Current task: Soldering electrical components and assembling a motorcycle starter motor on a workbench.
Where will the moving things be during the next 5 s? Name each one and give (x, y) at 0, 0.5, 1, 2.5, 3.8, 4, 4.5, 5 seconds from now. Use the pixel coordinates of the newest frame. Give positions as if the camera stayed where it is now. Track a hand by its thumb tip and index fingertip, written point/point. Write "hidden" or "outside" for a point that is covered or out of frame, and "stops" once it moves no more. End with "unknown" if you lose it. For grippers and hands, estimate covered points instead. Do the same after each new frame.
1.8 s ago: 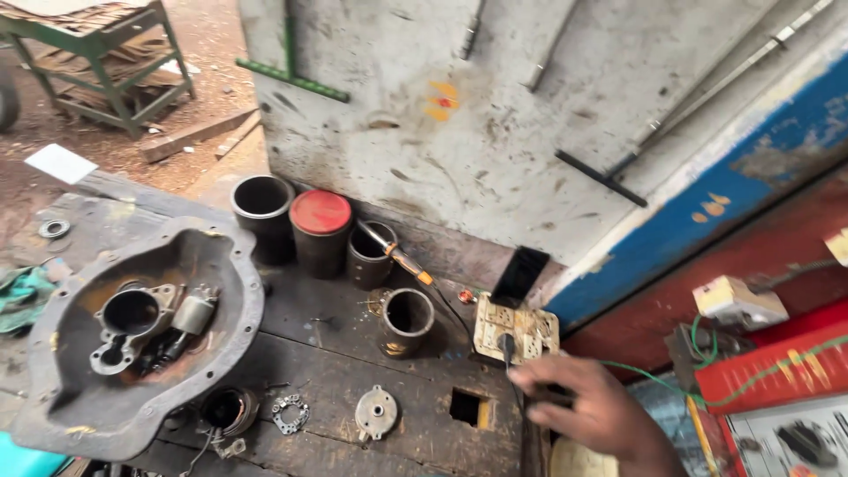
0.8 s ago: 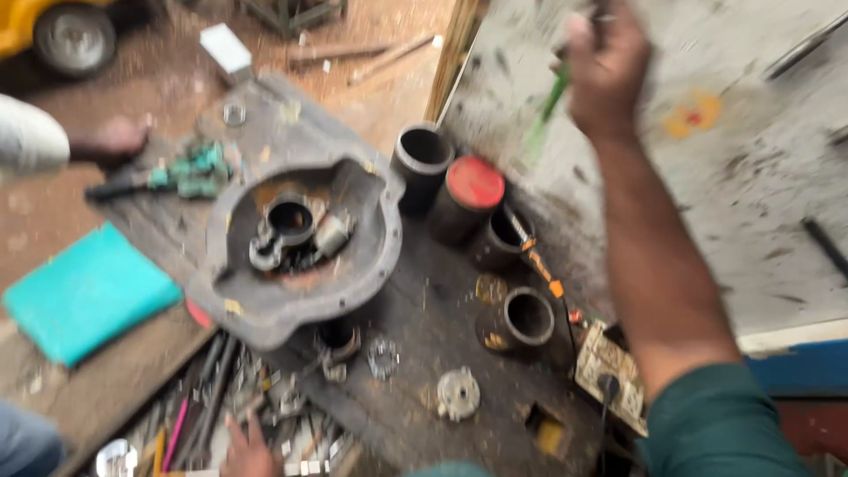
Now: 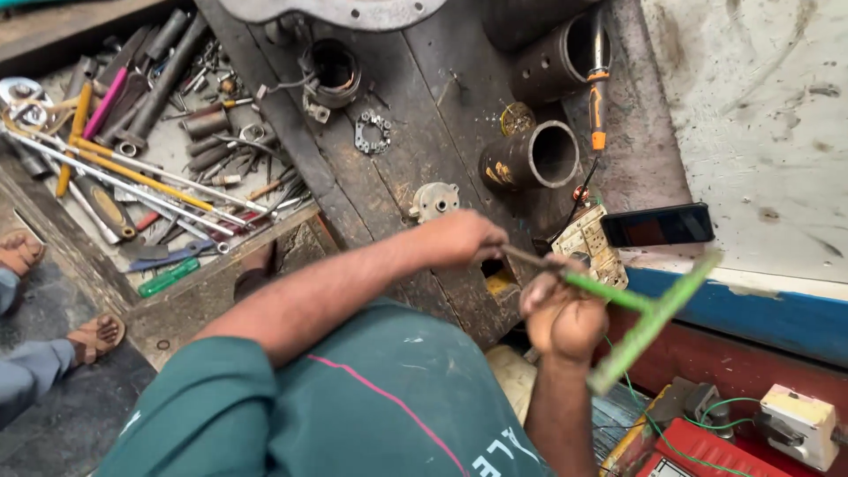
green T-handle wrench: (583, 282) (549, 225) (547, 223) (508, 202) (552, 233) (563, 236) (548, 240) (541, 197)
round silver motor end cap: (435, 203) (436, 229) (438, 227) (437, 207) stops
thick steel rod with head: (166, 82) (166, 82) (166, 82) (166, 82) (460, 275) (488, 279) (488, 279) (448, 273)
left hand: (499, 259)/(496, 251) (486, 232)/(490, 221) (484, 231)/(488, 220) (161, 140)/(157, 131) (422, 276)/(422, 257) (484, 234)/(484, 205) (500, 238)/(512, 230) (502, 205)/(503, 197)
right hand: (590, 271)/(552, 259) (531, 222)/(538, 208) (529, 221)/(534, 207) (528, 215)/(535, 206) (525, 229)/(528, 218) (523, 231)/(527, 220) (487, 257)/(503, 242) (442, 286)/(450, 278)

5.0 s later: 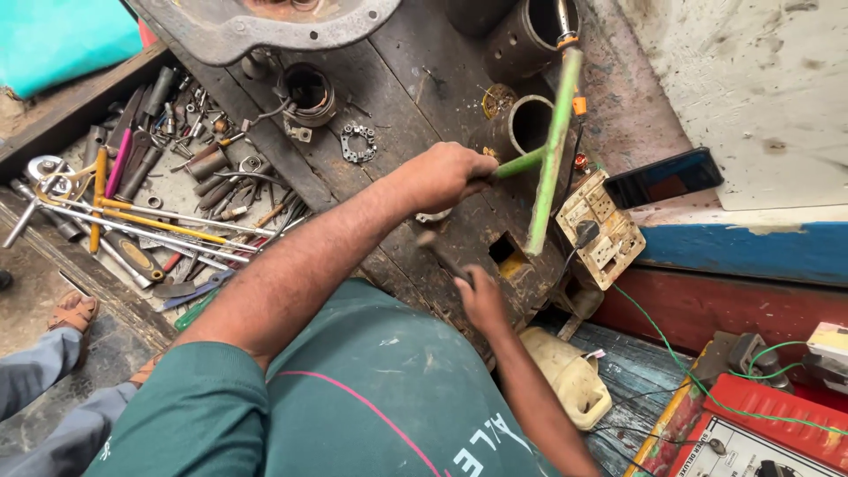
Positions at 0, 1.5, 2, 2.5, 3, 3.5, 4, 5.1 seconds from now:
green T-handle wrench: (507, 168) (496, 175) (435, 144) (262, 270) (241, 273) (191, 264) (204, 225) (204, 225)
round silver motor end cap: (432, 212) (432, 212) (432, 212) (432, 212) (430, 198) (478, 236) (407, 235) (304, 248)
thick steel rod with head: (450, 262) (642, 119) (608, 223) (481, 256) (479, 253) (479, 253) (479, 253) hidden
left hand: (487, 186)/(487, 179) (473, 198)/(480, 191) (427, 172)/(434, 153) (268, 282)/(261, 266) (244, 284)/(244, 270) (197, 276)/(193, 264) (291, 246)/(280, 200) (310, 273)/(284, 211)
right hand: (457, 279)/(466, 271) (616, 158)/(621, 172) (607, 249)/(588, 252) (474, 277)/(487, 265) (408, 209)/(457, 176) (505, 239)/(485, 226) (432, 217)/(405, 216) (420, 56)/(431, 41)

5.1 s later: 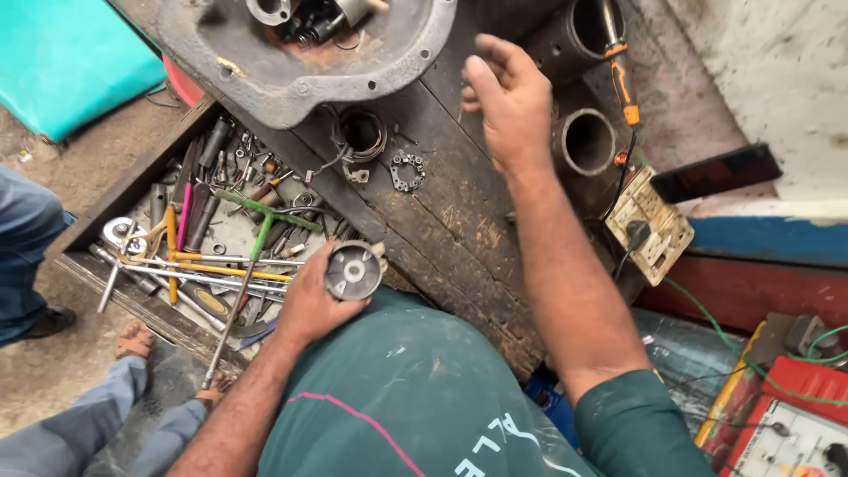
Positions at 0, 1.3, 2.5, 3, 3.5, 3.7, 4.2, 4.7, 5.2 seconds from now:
round silver motor end cap: (354, 270) (327, 45) stops
thick steel rod with head: hidden (391, 253) (228, 273) (271, 252) stops
small brush holder ring: (407, 172) (407, 172) (407, 34) (370, 29) stops
cylindrical motor stator with wires: (359, 134) (359, 134) (359, 134) (373, 123) (398, 77) outside outside outside outside
cast aluminium starter housing: (274, 8) (274, 8) (274, 8) (274, 8) (274, 8) (274, 8) (274, 8) outside outside
left hand: (366, 300)/(332, 241) (379, 262)/(374, 246) (333, 209)/(317, 194) (392, 156)/(345, 111) (401, 146)/(363, 66) (415, 33)/outside outside outside outside
right hand: (470, 70)/(478, 47) (419, 242)/(418, 222) (404, 46)/outside (486, 190)/(491, 179) (416, 145)/(425, 125) (408, 144)/(413, 139) (443, 82)/(447, 70) (453, 69)/(458, 44) (488, 207)/(495, 192)

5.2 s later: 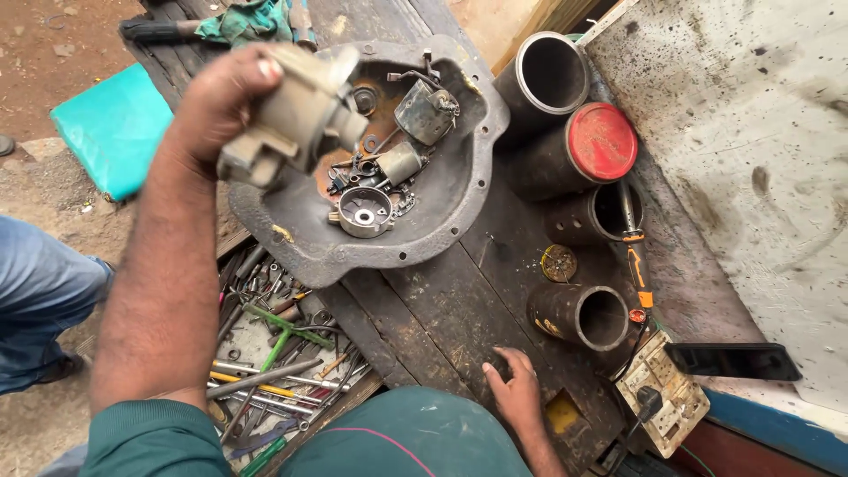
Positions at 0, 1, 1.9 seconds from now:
cast aluminium starter housing: (294, 113) (337, 135) (355, 159)
left hand: (270, 66)/(299, 55) (338, 97)/(343, 109) (431, 379)/(431, 365)
right hand: (488, 366)/(497, 350) (486, 374)/(493, 360) (480, 385)/(485, 366)

